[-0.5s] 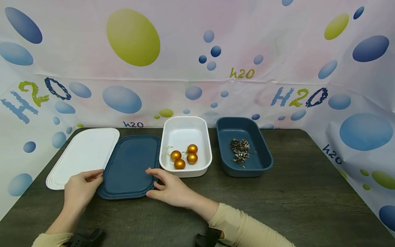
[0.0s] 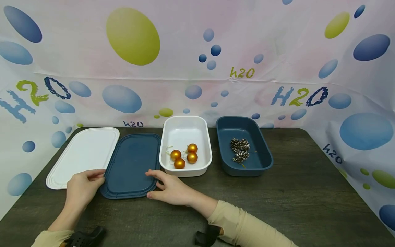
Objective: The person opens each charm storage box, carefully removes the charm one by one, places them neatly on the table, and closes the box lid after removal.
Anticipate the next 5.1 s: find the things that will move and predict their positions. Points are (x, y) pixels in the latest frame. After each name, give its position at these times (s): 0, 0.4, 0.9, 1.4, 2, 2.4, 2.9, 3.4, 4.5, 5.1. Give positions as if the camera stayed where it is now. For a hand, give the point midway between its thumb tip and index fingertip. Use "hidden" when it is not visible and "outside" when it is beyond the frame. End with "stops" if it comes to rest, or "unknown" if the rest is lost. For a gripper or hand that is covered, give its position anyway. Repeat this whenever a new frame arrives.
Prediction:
blue box lid: (132, 165) (134, 163) (136, 159) stops
left hand: (101, 176) (104, 175) (111, 173) (124, 181) (137, 180) (148, 165) (162, 160) (165, 158) unknown
right hand: (144, 184) (144, 183) (144, 182) (146, 182) (150, 188) (160, 177) (173, 151) (173, 152) (173, 152) (178, 154)

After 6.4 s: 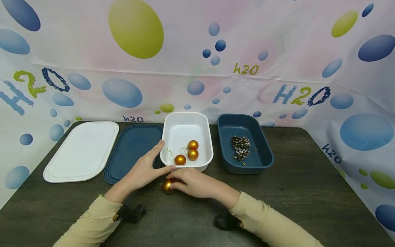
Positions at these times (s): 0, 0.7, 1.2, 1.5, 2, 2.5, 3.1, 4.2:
gold ball ornament: (180, 160) (180, 160) (180, 160) (180, 160) (180, 160) (182, 154) (183, 169) (179, 184)
right hand: (167, 184) (165, 183) (174, 180) (179, 158) (177, 161) (180, 156) (182, 171) (179, 186)

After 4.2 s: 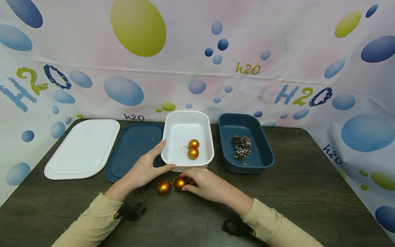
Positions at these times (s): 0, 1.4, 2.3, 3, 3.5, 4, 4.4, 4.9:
gold ball ornament: (193, 153) (193, 153) (193, 153) (196, 156) (198, 176) (196, 179) stops
right hand: (180, 185) (192, 157) (189, 155) (194, 158) (196, 179) stops

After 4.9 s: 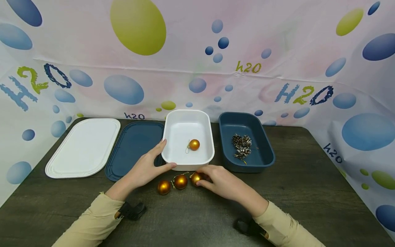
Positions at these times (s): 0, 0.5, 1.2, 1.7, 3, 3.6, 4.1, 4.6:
gold ball ornament: (194, 145) (194, 145) (194, 145) (194, 144) (192, 144) (198, 149) (209, 168) (210, 177)
right hand: (195, 180) (196, 179) (199, 167) (194, 145) (192, 145) (198, 150) (209, 170) (210, 178)

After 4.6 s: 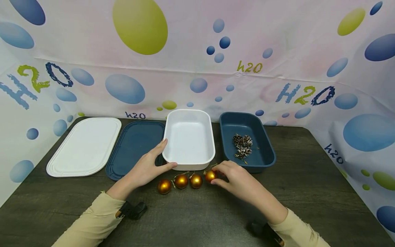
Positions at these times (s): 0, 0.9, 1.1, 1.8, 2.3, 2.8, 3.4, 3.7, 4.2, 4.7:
right hand: (211, 178) (212, 180) (211, 180) (213, 179) (225, 173) (255, 162) unknown

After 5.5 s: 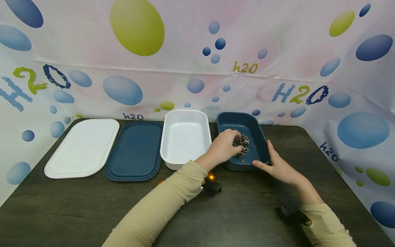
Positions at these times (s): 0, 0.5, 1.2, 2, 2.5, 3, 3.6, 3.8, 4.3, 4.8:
frosted pine cone ornament: (242, 152) (243, 150) (243, 150) (243, 144) (231, 146) (200, 168) (175, 192) (173, 196) stops
left hand: (242, 143) (245, 150) (243, 151) (245, 147) (233, 148) (201, 170) (176, 196) (174, 199) stops

